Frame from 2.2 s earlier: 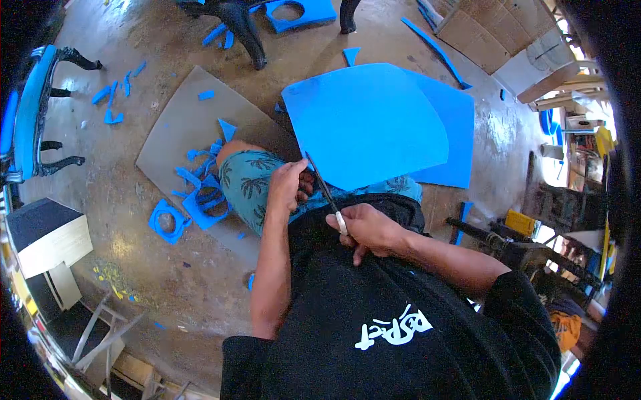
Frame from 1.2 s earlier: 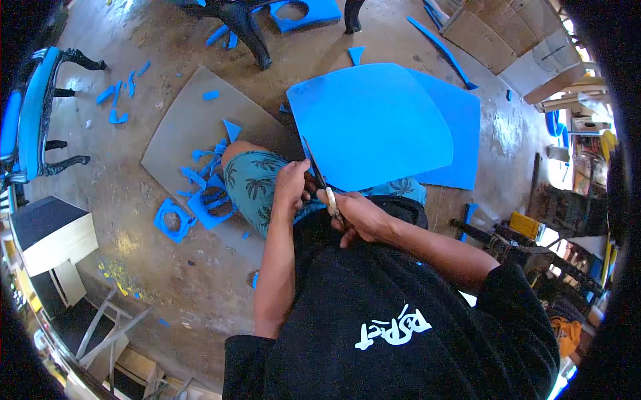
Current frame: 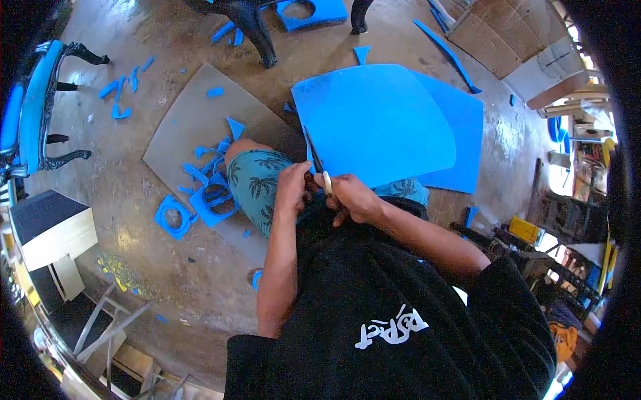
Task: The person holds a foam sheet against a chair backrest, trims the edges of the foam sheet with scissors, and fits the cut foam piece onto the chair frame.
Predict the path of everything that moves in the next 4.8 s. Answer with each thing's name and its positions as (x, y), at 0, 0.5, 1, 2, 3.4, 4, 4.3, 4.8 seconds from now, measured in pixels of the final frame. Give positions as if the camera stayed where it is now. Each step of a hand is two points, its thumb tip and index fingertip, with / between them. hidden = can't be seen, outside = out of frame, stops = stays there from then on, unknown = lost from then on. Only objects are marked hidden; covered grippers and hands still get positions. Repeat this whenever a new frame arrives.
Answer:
large rounded blue foam sheet: (373, 126) (372, 121) (375, 118) (373, 113) (379, 115) (353, 136) (237, 181) (237, 180)
scissors with white handle: (322, 170) (320, 159) (319, 145) (313, 128) (441, 114) (455, 143) (354, 142) (349, 123)
thin blue foam strip: (309, 152) (307, 152) (306, 147) (304, 138) (263, 128) hidden hidden hidden
left hand: (308, 160)/(312, 172) (306, 159)/(310, 170) (304, 160)/(309, 170) (303, 161)/(308, 169) (307, 154)/(306, 153) (299, 169)/(288, 157) (212, 254)/(202, 244) (217, 244)/(209, 241)
right hand: (320, 176)/(320, 192) (322, 151)/(332, 176) (315, 146)/(327, 169) (308, 131)/(315, 154) (445, 122)/(440, 137) (444, 152)/(442, 160) (350, 163)/(359, 163) (353, 143)/(361, 144)

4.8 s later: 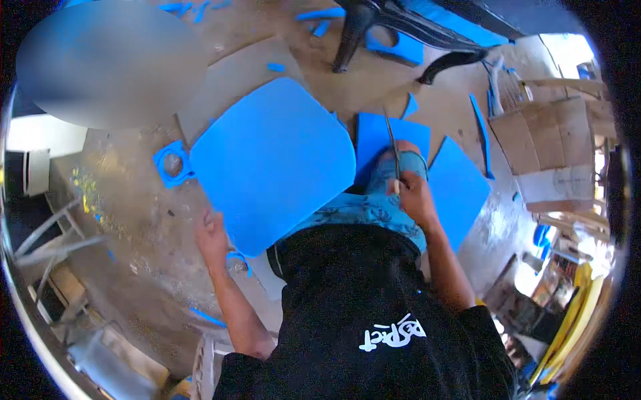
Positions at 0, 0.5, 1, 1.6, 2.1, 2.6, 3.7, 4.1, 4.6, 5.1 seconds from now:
large rounded blue foam sheet: (272, 163) (294, 155) (282, 153) (287, 152) (294, 152) (301, 147) (288, 156) (287, 156) (286, 157) (282, 144)
scissors with white handle: (397, 163) (387, 194) (378, 176) (375, 174) (379, 175) (379, 172) (382, 168) (376, 161) stops
left hand: (221, 214)/(213, 207) (338, 113)/(341, 110) (329, 118)/(340, 115) (330, 116)/(335, 117) (333, 115)/(337, 115) (360, 129)/(356, 127) (353, 135)/(351, 133) (354, 138)/(350, 133) (353, 135)/(349, 132) (360, 129)/(357, 128)
right hand: (393, 181)/(397, 185) (389, 209)/(386, 223) (380, 187)/(388, 202) (377, 188)/(386, 200) (380, 189)/(390, 202) (381, 191)/(392, 202) (383, 181)/(396, 194) (376, 170)/(386, 185) (375, 173)/(390, 183) (375, 172)/(392, 181)

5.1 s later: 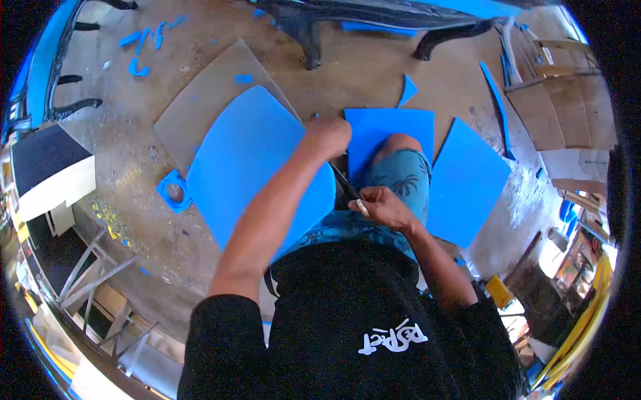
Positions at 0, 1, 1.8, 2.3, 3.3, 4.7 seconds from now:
scissors with white handle: (351, 190) (343, 189) hidden hidden hidden (289, 120)
thin blue foam strip: hidden hidden (321, 129) (316, 128) (315, 121) (313, 113)
left hand: (337, 144)/(335, 142) (342, 135)/(339, 137) (343, 132)/(342, 136) (345, 134)/(344, 136) (346, 134)/(345, 131) (349, 136)/(349, 131)
right hand: (350, 205)/(370, 213) (337, 190)/(342, 198) (328, 173)/(326, 168) (331, 168)/(325, 162) (312, 154)/(311, 151) (297, 149)/(302, 149)

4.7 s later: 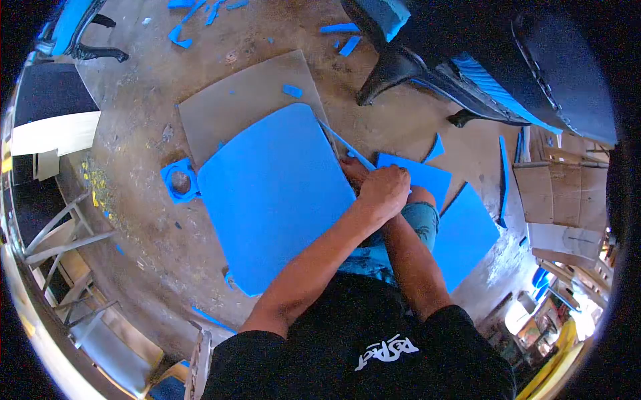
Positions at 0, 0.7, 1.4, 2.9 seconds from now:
large rounded blue foam sheet: (275, 195) (275, 195) (247, 214) hidden
scissors with white handle: (335, 150) (441, 219) (437, 233) hidden
thin blue foam strip: (349, 147) (399, 179) stops
left hand: (396, 187)/(396, 181) (309, 243)/(310, 234) (190, 276)/(176, 250) unknown
right hand: (336, 181)/(338, 181) (436, 231)/(437, 235) (440, 236)/(437, 237) unknown

